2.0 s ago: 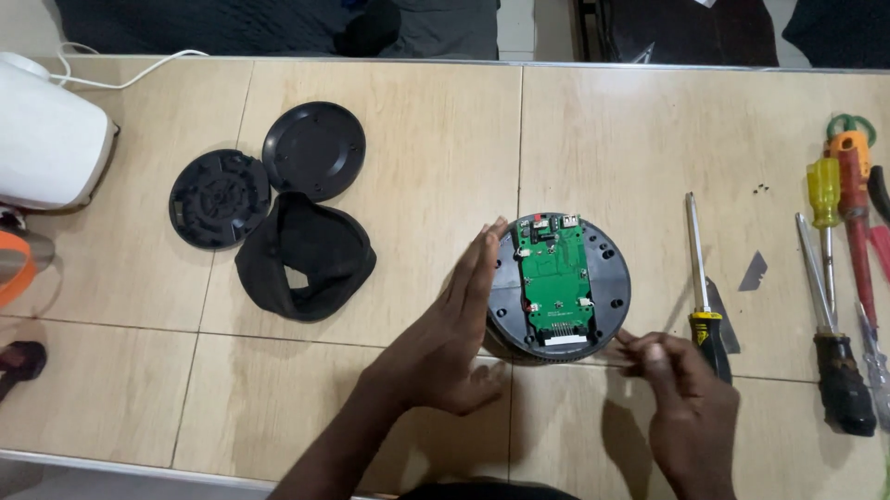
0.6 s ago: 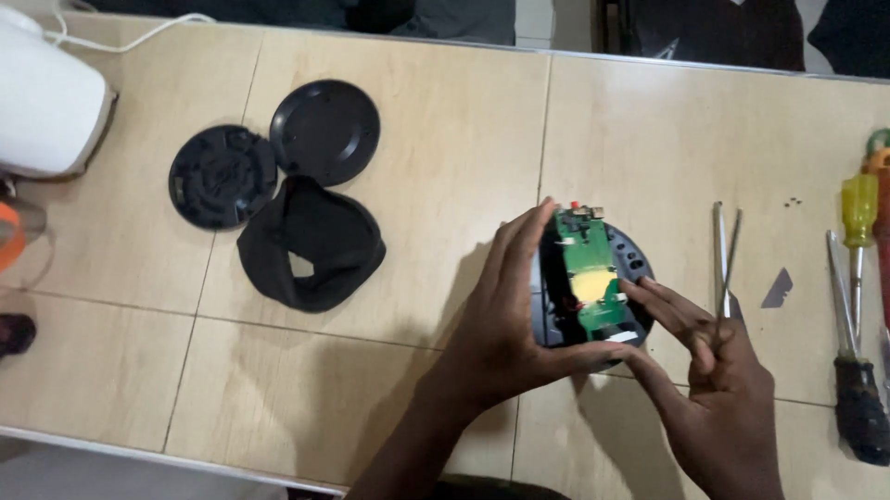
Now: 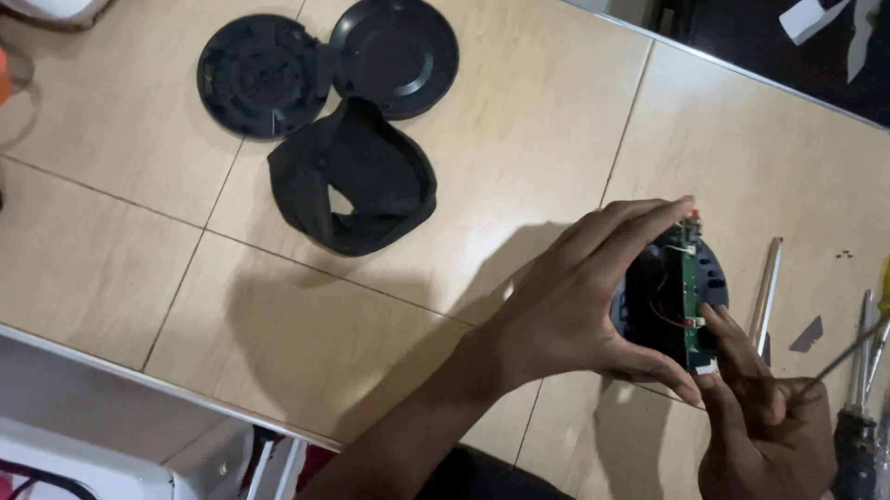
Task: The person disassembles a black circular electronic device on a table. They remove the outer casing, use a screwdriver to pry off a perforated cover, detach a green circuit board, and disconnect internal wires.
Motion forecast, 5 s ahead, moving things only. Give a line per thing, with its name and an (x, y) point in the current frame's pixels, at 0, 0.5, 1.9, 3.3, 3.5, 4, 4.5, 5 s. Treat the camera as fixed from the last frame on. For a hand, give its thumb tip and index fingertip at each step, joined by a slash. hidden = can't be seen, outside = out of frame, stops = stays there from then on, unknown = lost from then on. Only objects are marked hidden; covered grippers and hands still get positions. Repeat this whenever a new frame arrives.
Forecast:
green circuit board: (693, 294) (696, 296) (682, 300) (689, 315) (683, 311) (689, 310) (714, 308) (714, 309)
thin metal pry tool: (848, 351) (808, 393) outside (853, 348) (821, 364) (824, 328) (858, 322) (858, 322)
left hand: (691, 404)/(695, 204) (674, 402)/(707, 216) (691, 270)/(704, 226) (672, 406)/(778, 244) (678, 413)/(770, 254) (692, 398)/(757, 250) (713, 397)/(791, 239) (715, 406)/(771, 226)
right hand: (712, 370)/(727, 374) (691, 373)/(718, 322) (674, 380)/(747, 354) (735, 349)/(722, 333) (715, 342)/(717, 325) (724, 330)/(729, 312) (754, 340)/(754, 335) (721, 357)/(729, 334)

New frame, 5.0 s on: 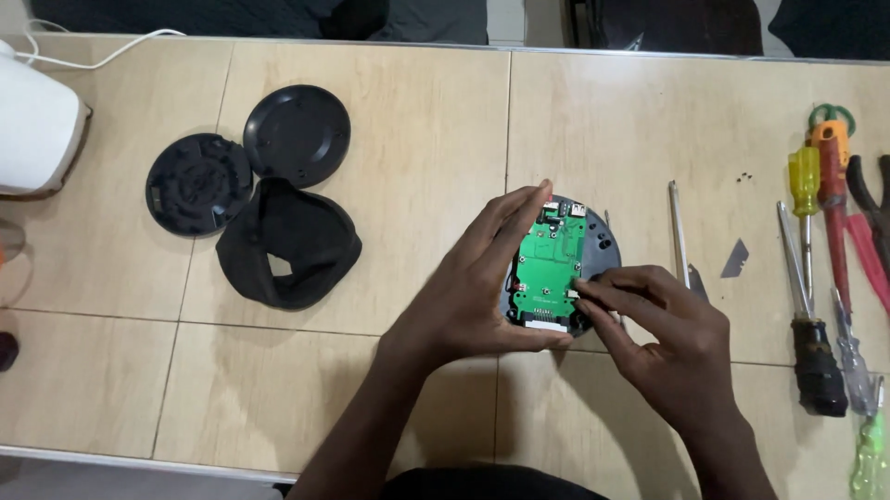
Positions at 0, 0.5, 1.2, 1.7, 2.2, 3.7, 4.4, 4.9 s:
green circuit board: (551, 265) (551, 270) (553, 272) (555, 264) (542, 260) (577, 264) (577, 266) (588, 263)
red, black and white connector wires: hidden hidden (586, 297) (586, 295) (585, 292) (534, 289) (537, 288) (540, 267)
left hand: (574, 345)/(549, 187) (571, 348)/(550, 189) (573, 338)/(582, 246) (574, 330)/(557, 305) (569, 331)/(547, 298) (530, 294)/(537, 275) (537, 296)/(537, 285) (531, 286)/(529, 282)
right hand: (587, 303)/(581, 282) (581, 305)/(580, 295) (589, 298)/(589, 295) (588, 295)/(591, 294) (596, 289)/(597, 291) (600, 296)/(606, 261) (595, 296)/(600, 271) (606, 290)/(612, 272)

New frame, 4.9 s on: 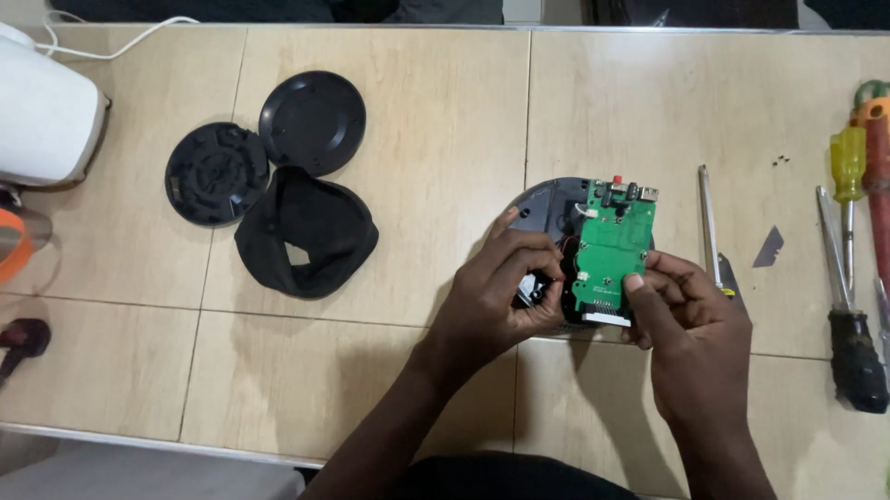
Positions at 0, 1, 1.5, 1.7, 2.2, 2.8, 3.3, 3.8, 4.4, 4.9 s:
green circuit board: (615, 253) (617, 261) (616, 261) (615, 260) (613, 260) (623, 259) (625, 259) (622, 241) (610, 261) (613, 272)
red, black and white connector wires: (566, 257) (588, 224) (585, 226) (583, 226) (576, 229) (581, 238) (587, 219) hidden hidden (612, 219)
left hand: (556, 276)/(554, 272) (584, 230)/(591, 214) (583, 227)/(585, 221) (577, 226)/(582, 222) (561, 232)/(570, 232) (547, 232)/(566, 231) (569, 221)/(573, 209) (673, 261)/(585, 192) (602, 301)/(598, 201) (571, 312)/(546, 212)
right hand: (634, 281)/(640, 262) (638, 291)/(646, 266) (640, 290)/(644, 265) (639, 289)/(642, 266) (641, 283)/(648, 261) (649, 282)/(653, 266) (649, 287)/(654, 265) (638, 294)/(658, 261) (625, 319)/(671, 255) (630, 331)/(704, 244)

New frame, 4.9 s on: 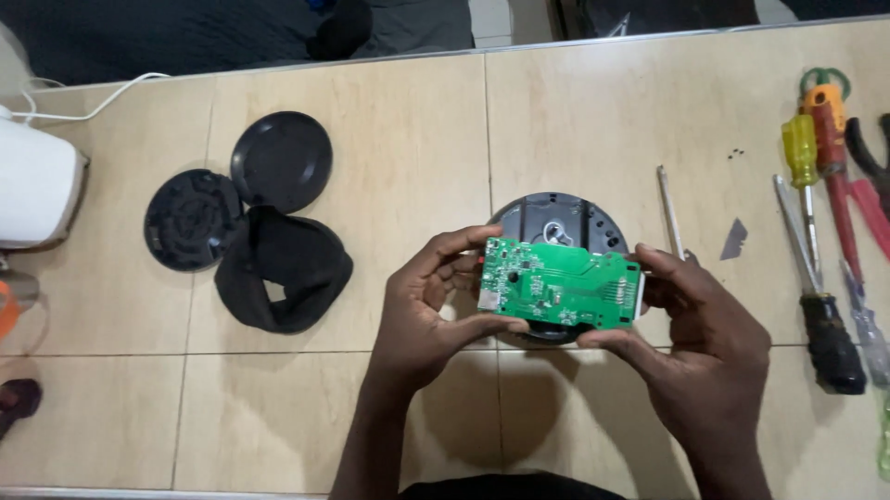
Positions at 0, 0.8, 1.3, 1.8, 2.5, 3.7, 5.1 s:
green circuit board: (560, 283) (579, 286) (569, 281) (556, 293) (499, 261) (352, 178) (367, 182)
left hand: (522, 327)/(492, 232) (519, 308)/(502, 244) (510, 309)/(503, 246) (506, 333)/(510, 247) (452, 285)/(448, 213) (349, 205)/(307, 184) (537, 289)/(527, 263)
right hand: (585, 339)/(645, 248) (628, 303)/(654, 272) (629, 262)/(625, 312) (651, 262)/(627, 336) (561, 312)/(562, 234) (410, 185)/(405, 159) (610, 307)/(619, 277)

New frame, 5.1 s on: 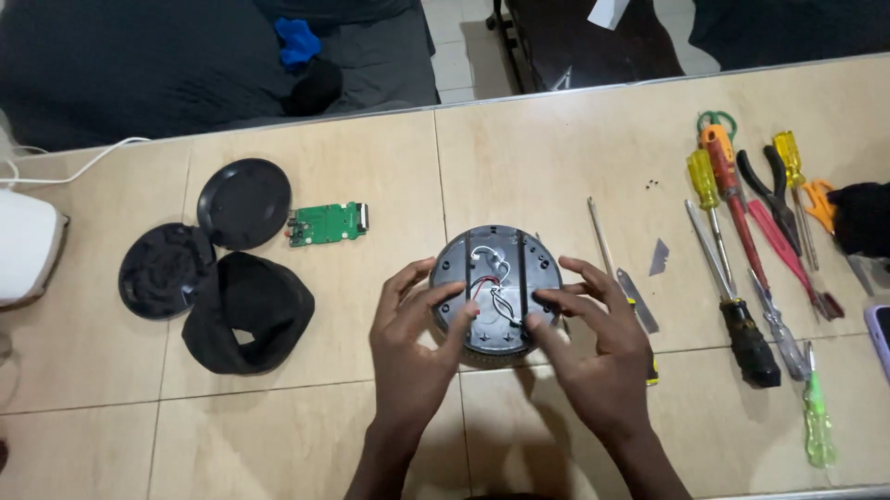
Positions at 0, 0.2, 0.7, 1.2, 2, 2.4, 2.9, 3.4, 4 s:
left hand: (472, 306)/(463, 284) (486, 316)/(463, 280) (464, 296)/(468, 285) (483, 298)/(480, 301) (479, 286)/(494, 289) (483, 284)/(490, 287) (483, 281)/(497, 276) (488, 279)/(491, 271) (491, 276)/(487, 269)
right hand: (535, 317)/(540, 291) (508, 332)/(520, 300) (524, 309)/(521, 296) (496, 307)/(517, 282) (500, 289)/(502, 290) (501, 292)/(504, 292) (507, 298)/(497, 289) (502, 312)/(496, 289) (506, 301)/(510, 296)

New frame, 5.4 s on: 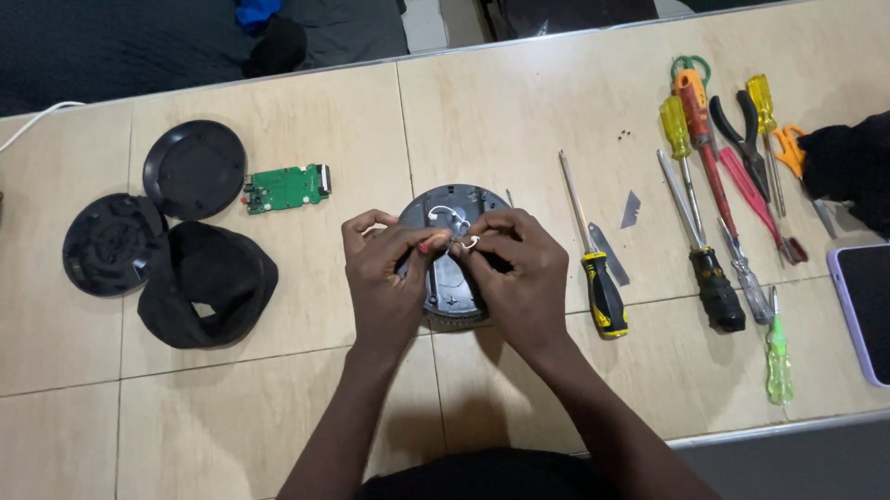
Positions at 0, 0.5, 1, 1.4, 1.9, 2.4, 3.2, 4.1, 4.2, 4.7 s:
red, black and white connector wires: (452, 235) (448, 234) (443, 235) (443, 242) (440, 248) (431, 247) (450, 251) stops
left hand: (443, 234)/(447, 233) (437, 235)/(426, 229) (429, 247)/(425, 242) (439, 261)/(429, 252) (416, 265)/(429, 270) (402, 245)/(409, 248) (409, 249)/(409, 252) (424, 248)/(424, 236) stops
right hand: (457, 244)/(463, 248) (457, 238)/(458, 233) (461, 252)/(456, 235) (473, 252)/(480, 240) (487, 240)/(481, 240) (450, 287)/(456, 293) (478, 241)/(471, 237) (472, 244)/(463, 236) (471, 239)/(465, 234) (463, 235)/(459, 237)

